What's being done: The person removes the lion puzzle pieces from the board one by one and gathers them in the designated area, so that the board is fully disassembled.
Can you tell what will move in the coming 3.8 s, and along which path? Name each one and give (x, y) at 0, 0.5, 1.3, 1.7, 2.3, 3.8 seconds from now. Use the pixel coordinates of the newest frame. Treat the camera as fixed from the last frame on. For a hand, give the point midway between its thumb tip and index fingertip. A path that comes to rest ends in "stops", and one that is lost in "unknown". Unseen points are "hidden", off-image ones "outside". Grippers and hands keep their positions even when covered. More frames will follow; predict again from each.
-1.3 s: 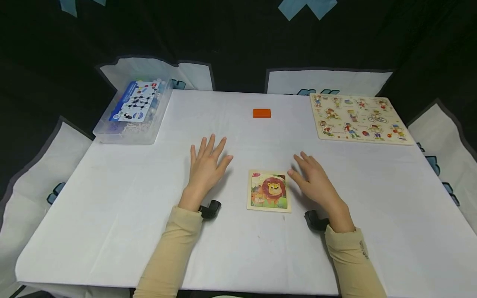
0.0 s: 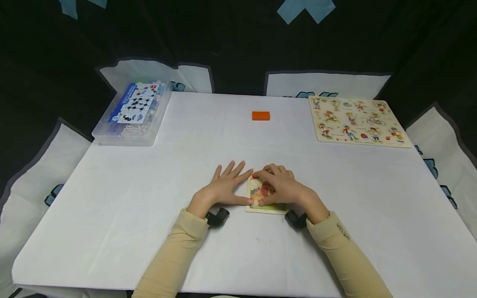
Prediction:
cream puzzle piece with pink logo: (254, 181) (255, 180) (255, 178) (262, 180) (295, 169) (306, 169)
right hand: (249, 188) (248, 186) (249, 186) (255, 182) (289, 171) (258, 180)

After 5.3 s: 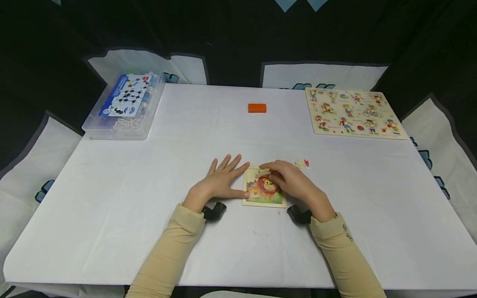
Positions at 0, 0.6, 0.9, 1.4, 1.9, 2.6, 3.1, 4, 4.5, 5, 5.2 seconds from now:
puzzle piece with top of mane: (265, 173) (291, 156) (323, 160) (329, 165) stops
right hand: (258, 173) (287, 154) (320, 154) (326, 156) (276, 172) (272, 173) (271, 174) (267, 175) (268, 173) (270, 174) (271, 171)

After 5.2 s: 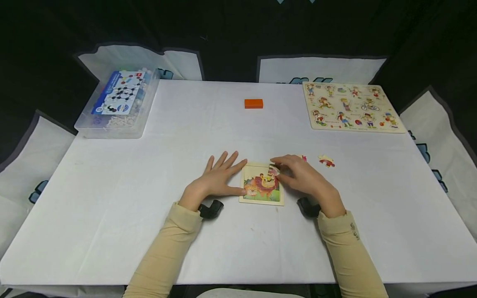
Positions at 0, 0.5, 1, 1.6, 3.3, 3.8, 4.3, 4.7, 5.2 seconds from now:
puzzle piece with mane and dark leaves: (274, 171) (301, 157) (341, 158) (349, 163) stops
right hand: (268, 168) (296, 156) (334, 155) (342, 160) (249, 184) (249, 183) (249, 182) (249, 181) (254, 174)

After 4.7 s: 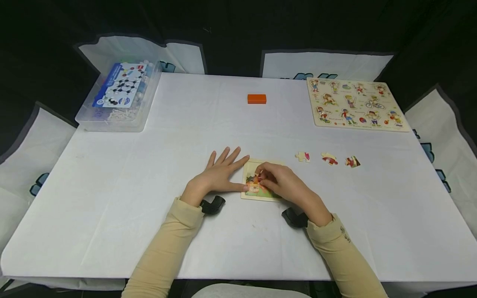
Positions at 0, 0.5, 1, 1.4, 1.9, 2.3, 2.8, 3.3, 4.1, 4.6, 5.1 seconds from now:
puzzle piece with cub ears and foliage: (253, 178) (257, 175) (303, 162) (313, 174) (308, 181) stops
puzzle piece with lion face and mane: (264, 179) (264, 179) (264, 179) (264, 179) (264, 179) (264, 179) (264, 178) (264, 178) (265, 176) (294, 158) (332, 165)
right hand: (251, 178) (257, 171) (301, 161) (312, 173) (303, 175) (266, 176) (257, 181) (258, 181) (259, 177) (290, 158) (326, 164)

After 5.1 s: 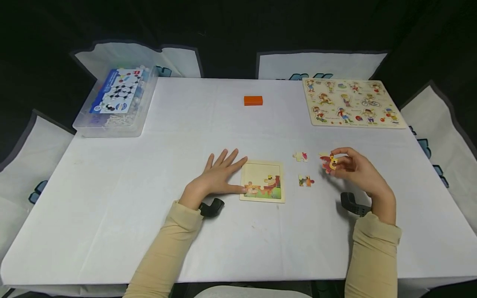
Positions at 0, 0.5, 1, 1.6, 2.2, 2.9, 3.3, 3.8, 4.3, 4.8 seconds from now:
puzzle piece with lion face and mane: (329, 164) (330, 176) (326, 178) stops
puzzle piece with lion cheek: (272, 180) (272, 180) (272, 180) (272, 180) (273, 180) (283, 169) (330, 158) (350, 172) stops
right hand: (324, 163) (323, 176) (309, 170) (270, 180) (272, 183) (282, 172) (326, 162) (346, 173) (336, 164) (256, 184)

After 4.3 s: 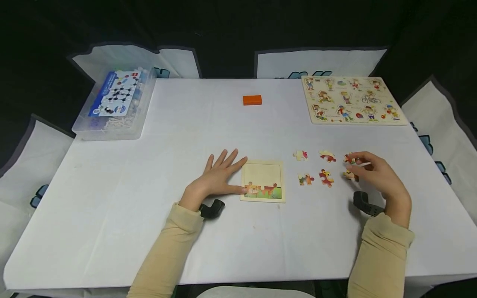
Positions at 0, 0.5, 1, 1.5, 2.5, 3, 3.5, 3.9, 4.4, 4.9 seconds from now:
puzzle piece with cub and grass: (251, 191) (251, 191) (251, 190) (251, 190) (253, 191) (255, 192) (305, 182) (305, 191) (305, 193) hidden
right hand: (337, 162) (256, 184) (248, 190) (249, 190) (249, 188) (252, 185) (298, 180) (300, 190) (287, 177) (260, 189)

